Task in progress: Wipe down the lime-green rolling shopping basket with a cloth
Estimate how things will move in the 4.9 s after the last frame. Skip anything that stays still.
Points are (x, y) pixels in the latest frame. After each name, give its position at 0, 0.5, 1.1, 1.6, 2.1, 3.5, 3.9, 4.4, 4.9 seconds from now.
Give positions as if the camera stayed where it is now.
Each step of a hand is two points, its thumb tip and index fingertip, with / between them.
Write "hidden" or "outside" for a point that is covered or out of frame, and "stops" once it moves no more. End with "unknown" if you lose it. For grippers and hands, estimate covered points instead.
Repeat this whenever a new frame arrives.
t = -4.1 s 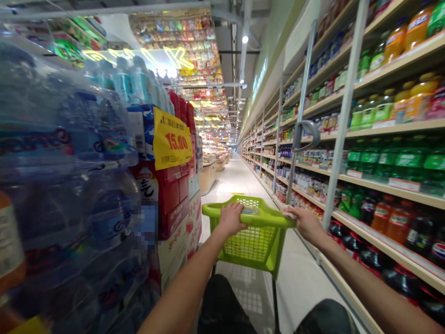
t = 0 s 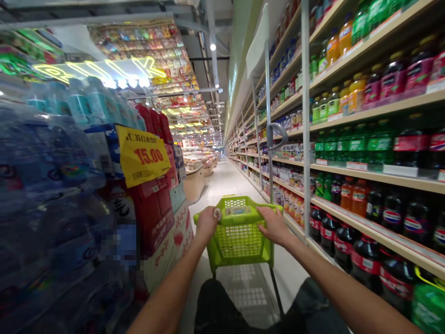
lime-green rolling shopping basket: (239, 232) (237, 234) (236, 233) stops
small white cloth: (217, 214) (216, 217) (215, 216) (215, 215) (203, 220) (241, 218) (253, 216) (250, 221) (244, 220)
left hand: (222, 215)/(225, 213) (220, 216)/(225, 212) (219, 214)/(223, 212) (215, 216)/(218, 211) (208, 219)/(210, 212) (238, 219)/(242, 215) (248, 218)/(250, 215) (244, 223)/(248, 218) (238, 219)/(242, 214)

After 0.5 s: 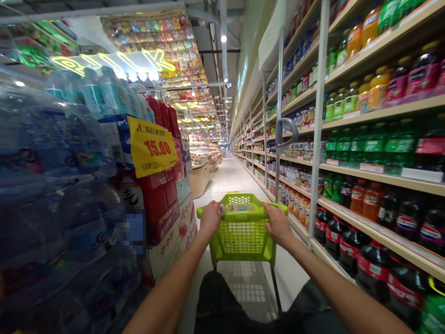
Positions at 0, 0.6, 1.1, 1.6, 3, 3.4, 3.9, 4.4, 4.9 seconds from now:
small white cloth: (221, 211) (220, 210) (221, 209) (208, 213) (247, 214) (259, 212) (256, 217) (250, 216) (243, 212)
left hand: (226, 210)/(230, 206) (224, 209)/(229, 206) (220, 210)/(223, 205) (213, 212)/(216, 206) (243, 215)/(247, 210) (253, 214)/(256, 211) (249, 219)/(253, 214) (243, 215)/(248, 210) (238, 214)/(243, 209)

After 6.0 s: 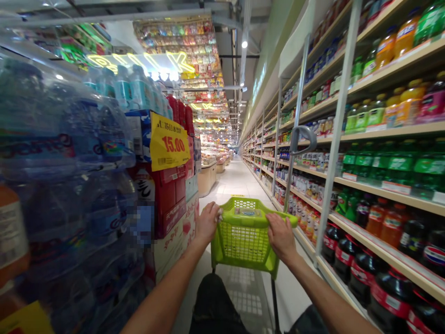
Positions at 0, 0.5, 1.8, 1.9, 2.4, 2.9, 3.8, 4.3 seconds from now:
lime-green rolling shopping basket: (247, 234) (246, 234) (243, 225) (242, 226) (243, 236) (248, 240) (255, 240) (259, 239)
small white cloth: (219, 213) (225, 215) (250, 212) (254, 213) (252, 223) (258, 231) (243, 237) (232, 236)
left hand: (223, 215)/(227, 209) (223, 214)/(228, 209) (248, 211)/(251, 209) (254, 213)/(257, 211) (253, 223)/(257, 219) (260, 230)/(262, 225) (239, 238)/(245, 230) (226, 240)/(232, 231)
right hand: (271, 227)/(265, 216) (267, 227)/(262, 216) (260, 217)/(258, 210) (263, 217)/(260, 210) (284, 219)/(278, 220) (285, 226)/(281, 224) (277, 234)/(273, 225) (281, 236)/(278, 225)

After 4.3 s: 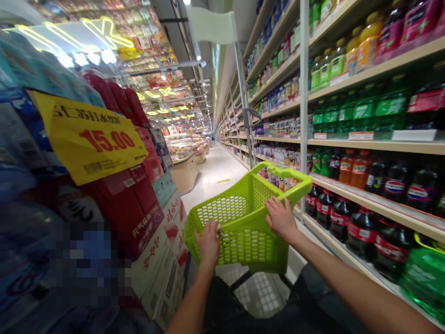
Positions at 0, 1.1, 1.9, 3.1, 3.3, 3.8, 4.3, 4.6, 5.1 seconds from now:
small white cloth: (218, 230) (224, 234) (197, 241) (231, 232) (201, 237) (210, 236) (233, 223) (222, 224) (254, 210)
left hand: (212, 236)/(218, 224) (213, 239)/(220, 226) (196, 242)/(198, 231) (219, 237)/(227, 223) (199, 242)/(204, 228) (206, 241)/(212, 226) (233, 235)/(225, 214) (216, 249)/(215, 228) (218, 245)/(217, 228)
right hand: (268, 214)/(263, 203) (271, 217)/(265, 205) (273, 218)/(267, 206) (272, 218)/(265, 206) (273, 218)/(266, 206) (273, 218)/(266, 206) (243, 231)/(233, 216) (220, 232)/(218, 229) (251, 217)/(245, 215)

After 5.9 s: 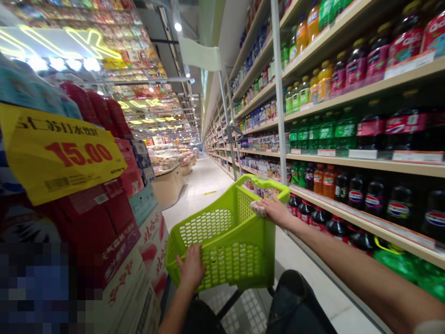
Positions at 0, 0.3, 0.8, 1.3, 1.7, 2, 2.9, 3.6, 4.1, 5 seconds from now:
small white cloth: (258, 207) (279, 191) (280, 191) (270, 201) (240, 225) (250, 214) (277, 217) (262, 231) (243, 244) (184, 270)
left hand: (199, 265)/(201, 246) (198, 265)/(201, 246) (198, 266)/(201, 246) (201, 265)/(203, 246) (203, 267)/(204, 246) (204, 267)/(205, 246) (201, 267)/(203, 245) (202, 270)/(205, 245) (192, 276)/(193, 250) (164, 297)/(174, 264)
right hand: (261, 213)/(253, 207) (280, 195)/(273, 192) (281, 200)/(272, 192) (273, 207)/(265, 203) (248, 225)/(239, 221) (256, 218)/(246, 212) (286, 229)/(274, 217) (270, 240)/(257, 231) (251, 249)/(238, 242) (187, 281)/(178, 275)

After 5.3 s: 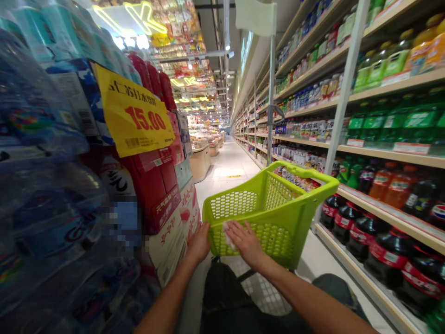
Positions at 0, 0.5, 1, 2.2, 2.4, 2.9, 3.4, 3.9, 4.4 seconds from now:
small white cloth: (229, 232) (248, 223) (260, 223) (312, 203) (309, 221) (316, 221) (297, 233) (271, 228) (245, 223)
left hand: (204, 243)/(211, 223) (224, 237)/(230, 217) (240, 235)/(244, 215) (260, 234)/(260, 211) (259, 235)/(260, 212) unknown
right hand: (233, 242)/(225, 234) (253, 235)/(245, 226) (265, 233)/(258, 225) (318, 216)/(307, 203) (320, 227)/(305, 214) (328, 223)/(314, 209) (308, 234)/(292, 223) (279, 233)/(266, 224) (254, 233)/(243, 225)

